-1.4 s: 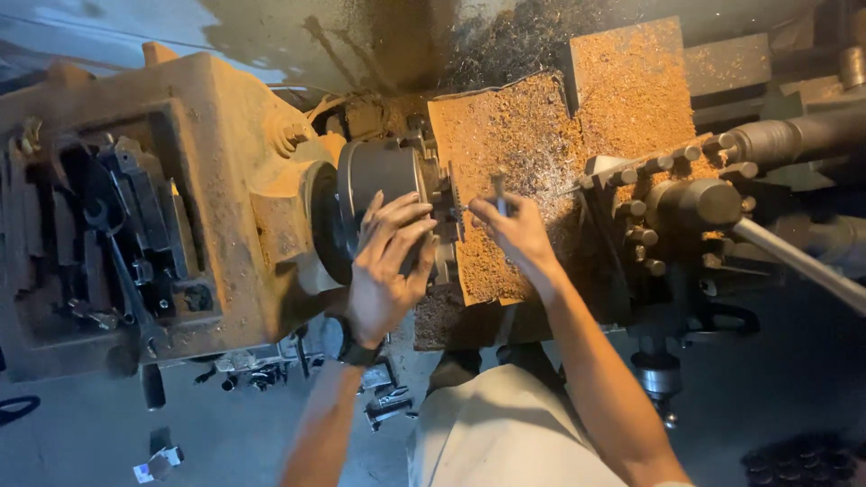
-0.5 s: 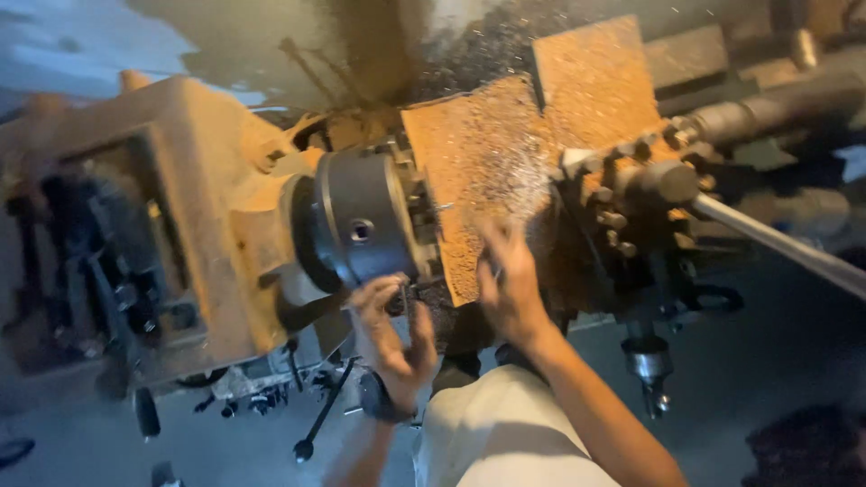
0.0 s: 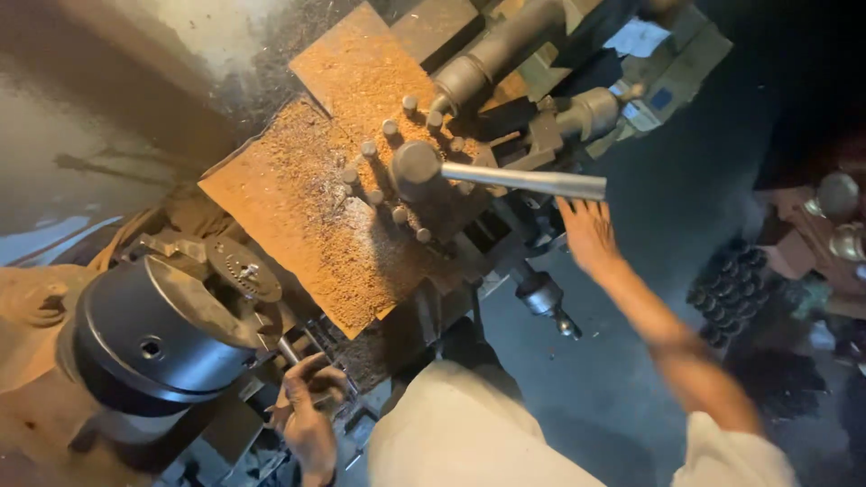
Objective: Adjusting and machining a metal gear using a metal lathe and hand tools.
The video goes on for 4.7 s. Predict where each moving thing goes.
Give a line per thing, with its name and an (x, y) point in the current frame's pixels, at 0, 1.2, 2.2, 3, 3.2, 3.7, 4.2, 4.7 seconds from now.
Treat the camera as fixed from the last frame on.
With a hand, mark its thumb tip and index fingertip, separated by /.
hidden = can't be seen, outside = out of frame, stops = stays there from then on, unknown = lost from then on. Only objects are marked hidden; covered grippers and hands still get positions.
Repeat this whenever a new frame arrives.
small steel combination wrench: hidden (291, 384) (292, 382) (292, 379) (296, 378) (392, 398) (414, 355) hidden
thick rusty metal cylinder: hidden (314, 243) (313, 235) (307, 235) (316, 243) (552, 290) hidden hidden
left hand: (290, 378)/(321, 359) (312, 352)/(292, 314) (310, 351)/(293, 322) (312, 350)/(295, 315) (315, 353)/(298, 321) (412, 396)/(403, 383) (429, 358)/(437, 341) (331, 479)/(267, 452)
right hand: (571, 218)/(561, 193) (306, 235)/(312, 238) (290, 239)/(309, 224) (284, 245)/(301, 219) (295, 251)/(317, 224) (560, 311)/(553, 281) (567, 220)/(567, 218) (383, 398)/(356, 396)

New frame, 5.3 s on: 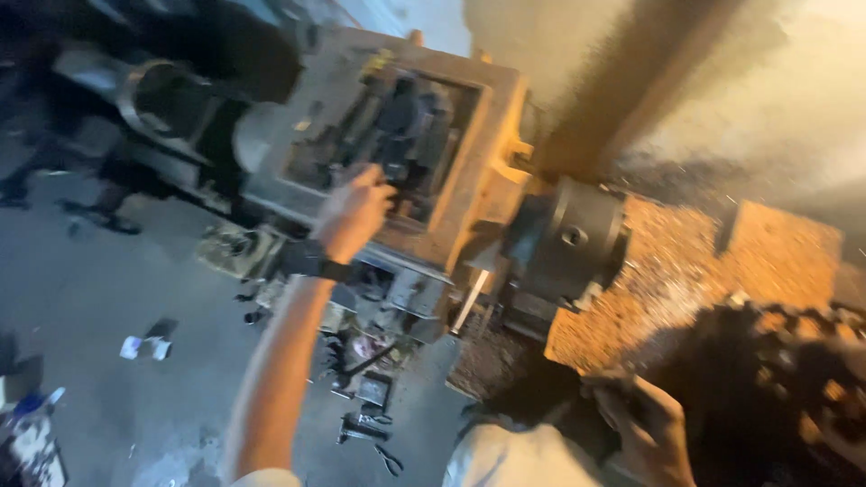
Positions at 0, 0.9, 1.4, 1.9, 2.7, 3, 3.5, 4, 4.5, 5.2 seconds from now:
small steel combination wrench: hidden (617, 389) (657, 348) (642, 300) (639, 293) stops
small metal nut: hidden (600, 389) (611, 334) (619, 289) (615, 287) (613, 286) stops
left hand: (383, 202)/(387, 194) (594, 398)/(610, 375) (608, 287)/(605, 284) (605, 271)/(599, 276) (602, 269)/(596, 277) (605, 268)/(598, 276) (597, 270)/(591, 277) (595, 268)/(592, 273) (601, 268)/(594, 270) (602, 267)/(597, 270)
right hand: (601, 397)/(591, 382) (600, 393)/(589, 392) (638, 338)/(629, 333) (631, 288)/(614, 296) (629, 283)/(615, 295) (627, 282)/(615, 297) (625, 282)/(609, 290) stops

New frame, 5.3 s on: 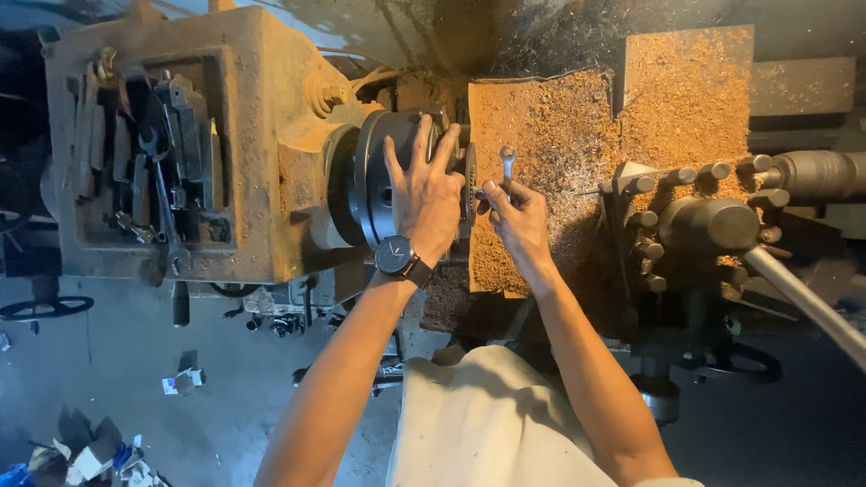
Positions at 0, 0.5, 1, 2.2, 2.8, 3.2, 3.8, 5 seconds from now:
small steel combination wrench: (507, 185) (508, 187) (509, 186) (521, 280) (524, 267) (544, 198) (522, 184) (518, 251)
small metal nut: (479, 192) (481, 194) (480, 193) (484, 284) (492, 276) (493, 237) (494, 184) (484, 261)
left hand: (457, 186)/(455, 194) (457, 185)/(457, 193) (456, 187)/(454, 193) (475, 295)/(474, 280) (492, 289)/(491, 273) (465, 194)/(461, 189) (464, 181)/(464, 187) (483, 274)/(482, 258)
right hand: (487, 185)/(481, 200) (488, 184)/(482, 199) (489, 185)/(481, 201) (496, 284)/(490, 280) (500, 272)/(495, 275) (519, 197)/(511, 201) (500, 182)/(496, 188) (488, 262)/(487, 257)

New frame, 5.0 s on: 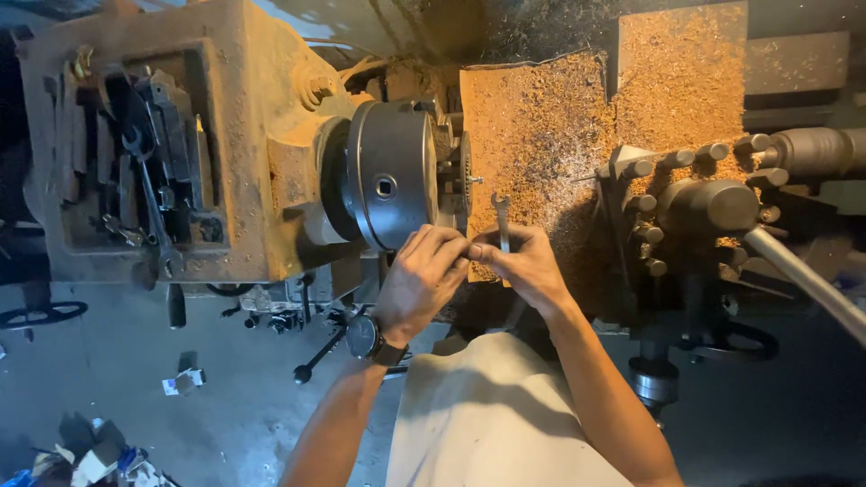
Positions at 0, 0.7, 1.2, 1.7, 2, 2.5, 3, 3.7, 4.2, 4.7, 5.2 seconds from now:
small steel combination wrench: (503, 238) (532, 200) (516, 192) (507, 172) stops
small metal nut: (468, 250) hidden hidden (474, 176) stops
left hand: (467, 263)/(465, 247) (444, 174)/(445, 179) (448, 172)/(448, 179) (447, 174)/(449, 176) (444, 174)/(445, 179) (443, 173)/(444, 177) (444, 173)/(446, 178) (442, 185)/(443, 193) (447, 183)/(445, 186) (447, 190)/(447, 186) (449, 179)/(449, 175)
right hand: (472, 250)/(472, 246) (506, 200)/(502, 204) (491, 190)/(487, 197) (477, 178)/(476, 180) stops

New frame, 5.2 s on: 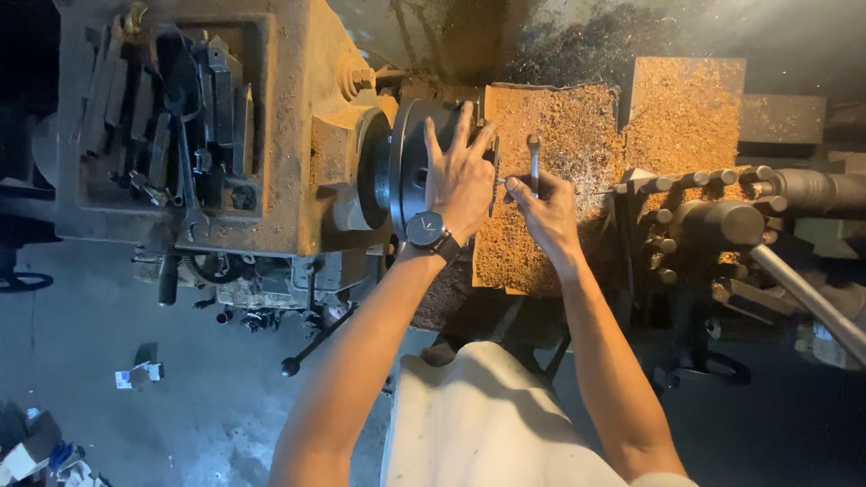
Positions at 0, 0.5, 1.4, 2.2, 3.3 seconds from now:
small steel combination wrench: (534, 179) (524, 178) (527, 177) (528, 175) (553, 192)
small metal nut: (506, 181) hidden hidden hidden (526, 189)
left hand: (483, 179)/(483, 175) (481, 180)/(485, 176) (492, 169)/(493, 165) (488, 169)/(490, 168) (466, 223)/(475, 211)
right hand: (508, 181)/(508, 186) (511, 174)/(520, 186) (514, 174)/(521, 183) (513, 173)/(522, 190) (533, 195)/(531, 179)

